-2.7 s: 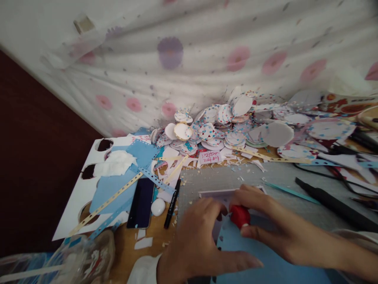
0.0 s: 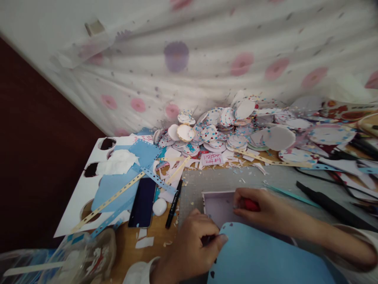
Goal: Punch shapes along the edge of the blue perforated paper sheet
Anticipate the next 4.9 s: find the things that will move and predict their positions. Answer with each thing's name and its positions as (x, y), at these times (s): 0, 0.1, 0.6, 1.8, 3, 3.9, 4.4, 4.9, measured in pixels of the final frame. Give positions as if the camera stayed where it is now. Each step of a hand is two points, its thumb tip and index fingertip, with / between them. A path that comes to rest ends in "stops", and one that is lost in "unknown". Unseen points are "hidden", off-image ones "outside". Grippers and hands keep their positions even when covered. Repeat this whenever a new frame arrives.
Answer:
red craft punch: (251, 205) (248, 206) (252, 204) (247, 222) (240, 230) (239, 223) stops
blue perforated paper sheet: (263, 260) (262, 260) (260, 262) (263, 269) (257, 274) (258, 276) (251, 273) (251, 275)
left hand: (225, 236)/(207, 250) (224, 235)/(207, 250) (221, 237)/(205, 253) (223, 237)/(210, 255) (224, 235)/(215, 256) (261, 255)/(235, 233) (232, 230)/(210, 242) (257, 256)/(230, 230)
right hand: (233, 210)/(238, 212) (234, 211)/(238, 215) (234, 207)/(238, 214) (246, 241)/(242, 230) (242, 244)/(241, 239) (239, 232)/(237, 230) (243, 238)/(241, 231) (239, 232)/(239, 231)

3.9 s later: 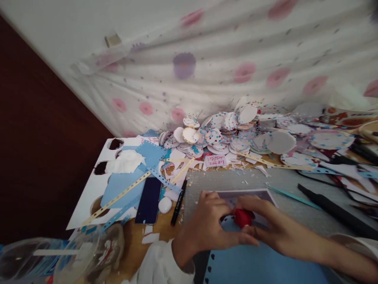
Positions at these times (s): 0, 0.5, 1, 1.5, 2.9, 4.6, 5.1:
red craft punch: (243, 219) (244, 220) (244, 220) (246, 224) (245, 229) hidden hidden
blue perforated paper sheet: (260, 266) (254, 264) (254, 267) (254, 266) (260, 272) (286, 277) (296, 282)
left hand: (263, 247)/(238, 228) (235, 226)/(215, 236) (260, 249)/(234, 226) (237, 227)/(220, 236) (240, 239)/(231, 239) (202, 260)/(201, 268) unknown
right hand: (242, 226)/(240, 225) (246, 232)/(244, 226) (242, 226)/(243, 226) (244, 233)/(243, 228) (245, 244)/(233, 228) unknown

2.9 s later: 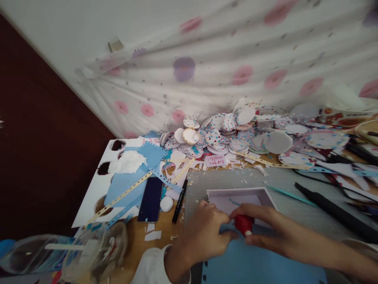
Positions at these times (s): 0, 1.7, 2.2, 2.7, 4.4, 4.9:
red craft punch: (243, 224) hidden hidden (294, 244) (229, 212) (232, 204)
blue perforated paper sheet: (257, 265) (279, 266) (289, 271) (298, 276) (282, 254) (284, 251)
left hand: (239, 234)/(230, 234) (202, 251)/(201, 260) unknown

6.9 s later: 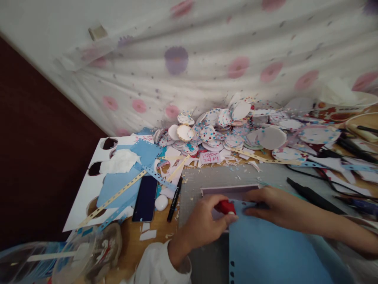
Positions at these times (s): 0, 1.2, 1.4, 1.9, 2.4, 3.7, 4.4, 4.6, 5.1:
red craft punch: (226, 208) (211, 206) (208, 205) (209, 205) (209, 206) (210, 203) (218, 210) stops
blue perforated paper sheet: (278, 251) (278, 254) (276, 253) (277, 254) (277, 253) (286, 265) (278, 252) (279, 258) (281, 254)
left hand: (237, 217)/(231, 201) (217, 204)/(219, 201) (228, 211)/(231, 212) (228, 215)/(231, 214) (224, 214)/(228, 213) (219, 212)/(216, 199) (230, 230)/(221, 204) (233, 233)/(222, 205) (234, 232)/(222, 203)
right hand: (242, 214)/(240, 211) (245, 212)/(245, 213) (243, 214)/(243, 213) (243, 213)/(243, 213) (244, 215)/(244, 214) (261, 213)/(262, 219) (240, 211)/(245, 219) (242, 213)/(250, 223) (242, 211)/(247, 219)

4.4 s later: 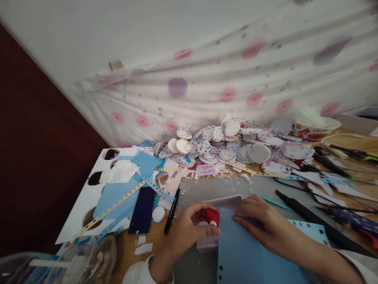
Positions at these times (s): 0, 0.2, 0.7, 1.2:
red craft punch: (213, 217) (213, 219) (213, 217) (216, 225)
left hand: (223, 235)/(216, 212) (225, 237)/(217, 214) (226, 236)/(217, 211) (232, 248)/(218, 220)

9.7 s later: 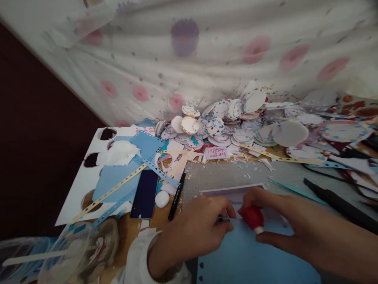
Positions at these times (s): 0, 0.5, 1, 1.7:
red craft punch: (252, 218) (253, 217) (249, 222) (244, 219)
blue perforated paper sheet: (254, 260) (253, 262) (249, 261) (245, 259)
left hand: (231, 227)/(237, 222) (232, 228)/(234, 220) (228, 224)/(235, 222) (225, 222)/(231, 220)
right hand: (256, 231)/(254, 223) (257, 235)/(254, 227) (254, 240)/(250, 235) (243, 235)/(246, 229)

